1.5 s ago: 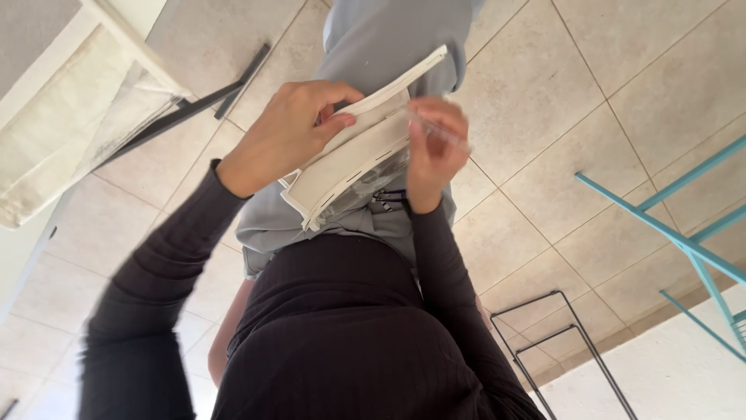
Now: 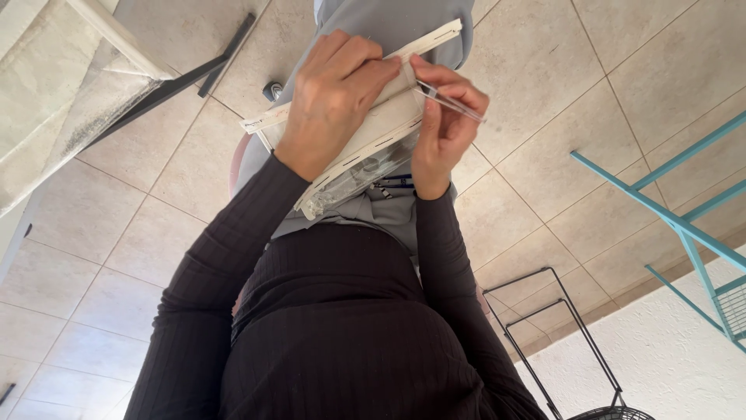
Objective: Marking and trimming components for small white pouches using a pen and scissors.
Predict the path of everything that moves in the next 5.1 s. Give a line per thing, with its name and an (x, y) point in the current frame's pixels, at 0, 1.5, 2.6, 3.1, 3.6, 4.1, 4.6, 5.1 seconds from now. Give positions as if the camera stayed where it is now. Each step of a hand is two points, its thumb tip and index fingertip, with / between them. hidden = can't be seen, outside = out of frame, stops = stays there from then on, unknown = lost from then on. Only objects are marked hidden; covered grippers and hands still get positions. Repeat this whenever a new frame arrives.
white-trimmed pouch with gold glitter panel: (364, 128) (357, 133) (354, 136) (357, 136) (379, 128) (362, 132) stops
metal tweezers with pink pattern: (452, 105) (350, 218) stops
dark blue thread snips: (396, 182) (403, 189) (412, 100) (397, 102) (471, 63) (455, 59) stops
left hand: (389, 71)/(393, 59) (359, 74)/(353, 75) (358, 79)/(352, 78) (362, 81)/(357, 79) (366, 76)/(365, 18) (412, 102)/(424, 46) stops
right hand: (430, 91)/(444, 82) (417, 189)/(414, 176) (403, 105)/(420, 79) (386, 105)/(400, 87) (465, 69)/(448, 87) (450, 62)/(437, 89) stops

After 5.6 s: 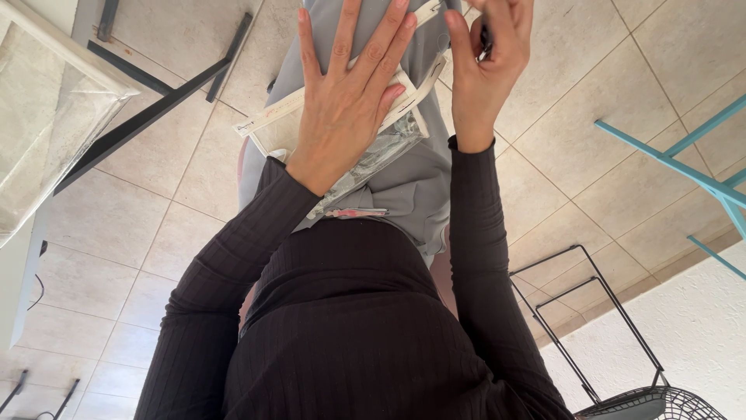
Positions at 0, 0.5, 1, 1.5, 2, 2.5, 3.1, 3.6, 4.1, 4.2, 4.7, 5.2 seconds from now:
white-trimmed pouch with gold glitter panel: (350, 123) (349, 123) (347, 124) (346, 124) (351, 123) (351, 133) (348, 204) (381, 159) (379, 85) (384, 81) (374, 85) (371, 65)
dark blue thread snips: (484, 37) (478, 47) (468, 21) (444, 10) (515, 15) (503, 24) (474, 212) (458, 143) (354, 153) (353, 153) (370, 175) (341, 224)
left hand: (400, 86)/(407, 22) (399, 87)/(408, 23) (398, 86)/(408, 25) (400, 85)/(410, 22) (397, 86)/(404, 22) (340, 105)/(304, 69) (388, 255)/(383, 220) (348, 187)/(224, 31) (278, 93)/(293, 86) (282, 94)/(296, 84) (263, 77)/(277, 69) (247, 47)/(267, 37)
right hand: (452, 10)/outside (450, 12)/(459, 10) (454, 12)/(455, 10) (434, 8)/outside outside (486, 6)/(478, 8) (414, 197)/(399, 164) (438, 142)/(402, 136) (306, 119)/(306, 105) (311, 111)/(307, 104) (339, 153)/(337, 151) (360, 218)/(350, 198)

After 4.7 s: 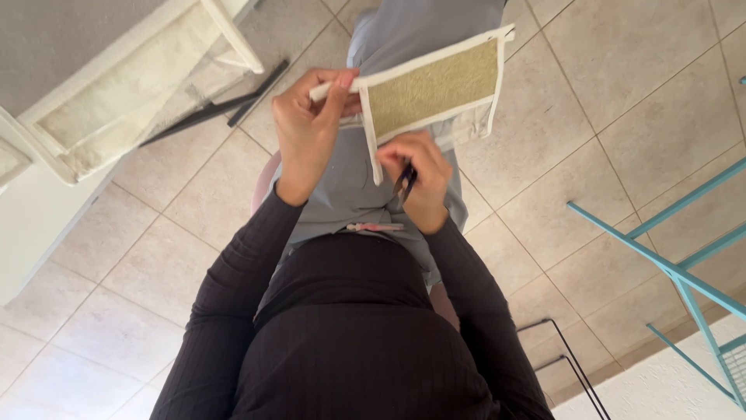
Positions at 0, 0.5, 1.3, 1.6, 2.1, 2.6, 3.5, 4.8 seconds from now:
white-trimmed pouch with gold glitter panel: (431, 99) (430, 84) (430, 88) (435, 85) (433, 80) (435, 82) (433, 89) (430, 84)
metal tweezers with pink pattern: (373, 226) (373, 226) (438, 191) (427, 128) (399, 128) (401, 128) (377, 205) (417, 117)
dark blue thread snips: (406, 180) (369, 198) stops
left hand: (344, 75)/(353, 73) (336, 50)/(349, 48) (338, 56)/(349, 53) (344, 65)/(353, 60) (353, 76)/(357, 66) (358, 77)/(356, 69) (354, 67)/(356, 63) (348, 74)/(352, 72)
right hand: (383, 155)/(385, 150) (385, 220)/(381, 199) (424, 187)/(432, 176) (397, 126)/(412, 115) (372, 107)/(388, 107) (370, 102)/(385, 105) (366, 214)/(371, 196) (384, 100)/(392, 90)

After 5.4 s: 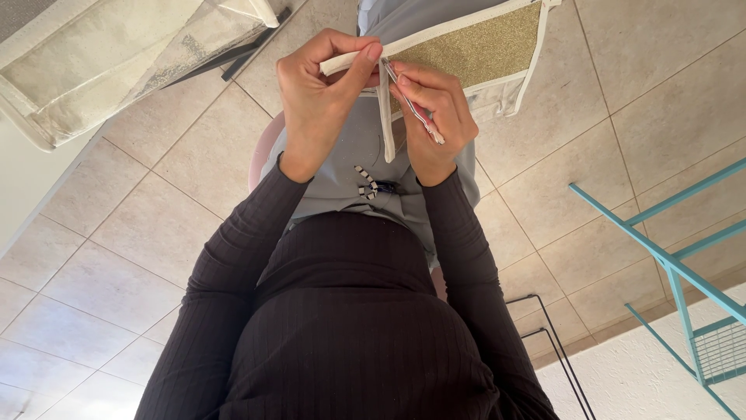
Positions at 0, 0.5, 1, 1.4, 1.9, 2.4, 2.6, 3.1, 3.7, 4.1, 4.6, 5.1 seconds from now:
white-trimmed pouch with gold glitter panel: (464, 65) (463, 64) (457, 73) (465, 72) (451, 82) (460, 79) (462, 80) (449, 86) (408, 108) (417, 104) stops
metal tweezers with pink pattern: (414, 104) (423, 102) (432, 129) (421, 109) (431, 139) (430, 103) (431, 104) (442, 133) (515, 107) (498, 109) (515, 100) (500, 87)
left hand: (376, 48)/(376, 44) (376, 54)/(375, 51) (370, 50)/(371, 49) (378, 56)/(377, 57) (370, 56)/(373, 54) (372, 59)/(375, 58) (376, 61)/(379, 60) (359, 58)/(363, 57) (388, 97)/(371, 69) (469, 45)/(457, 47) (468, 38)/(457, 44) (473, 37)/(470, 33)
right hand: (389, 82)/(403, 79) (393, 87)/(405, 84) (395, 108)/(407, 107) (391, 89)/(405, 86) (394, 131)/(403, 129) (407, 92)/(419, 87) (407, 90)/(418, 86) (419, 121)/(429, 119) (497, 90)/(512, 86) (481, 85)/(495, 79) (503, 77)/(513, 77) (487, 68)/(495, 66)

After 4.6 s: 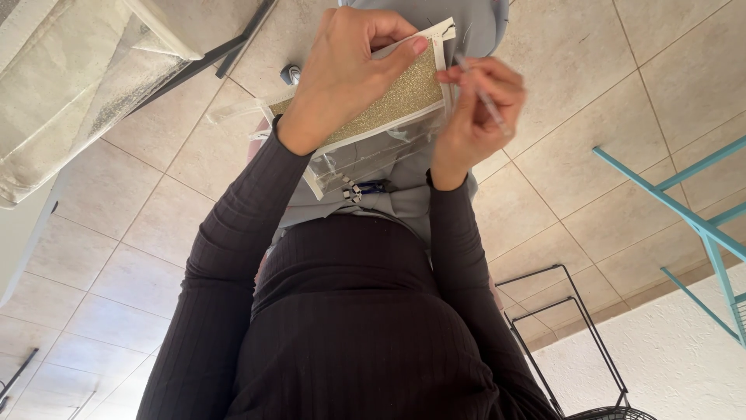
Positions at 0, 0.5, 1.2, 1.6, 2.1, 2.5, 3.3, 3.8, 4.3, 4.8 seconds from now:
metal tweezers with pink pattern: (485, 98) (466, 87) (487, 71) (528, 74) (459, 84) (461, 85) (444, 89) (455, 86) (450, 82) (464, 77)
left hand: (422, 40)/(415, 45) (425, 41)/(424, 34) (438, 32)/(437, 27) (433, 32)/(433, 28) (408, 33)/(411, 27) (408, 30)/(410, 29) (408, 26)/(407, 25) (401, 26)/(378, 46) (396, 26)/(372, 54) (395, 29)/(383, 42)
right hand: (470, 74)/(480, 74) (450, 68)/(458, 65) (469, 57)/(480, 49) (508, 49)/(517, 48) (441, 66)/(450, 59) (441, 64)/(449, 57) (427, 62)/(437, 62) (437, 61)/(445, 60) (433, 61)/(443, 56) (444, 54)/(453, 50)

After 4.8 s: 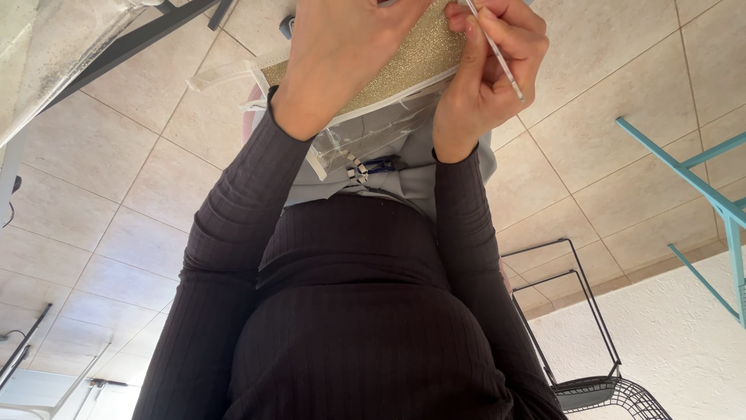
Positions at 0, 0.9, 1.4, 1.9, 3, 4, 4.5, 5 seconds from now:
white-trimmed pouch with gold glitter panel: (382, 84) (389, 85) (392, 87) (394, 85) (396, 87) (394, 86) (388, 92) (382, 99)
metal tweezers with pink pattern: (495, 49) (492, 70) (500, 59) (516, 53) (525, 52) (556, 62) (597, 78) (581, 103)
left hand: outside/(402, 4) outside/(407, 10) outside/(407, 11) outside/(412, 12) outside/(415, 13) outside/(404, 16) unknown
right hand: (473, 20)/(485, 16) (471, 39)/(484, 38) (480, 30)/(494, 24) (492, 20)/(503, 18) (491, 19)/(508, 14) (529, 25)/(541, 25) (567, 84)/(577, 81) (550, 111)/(544, 92)

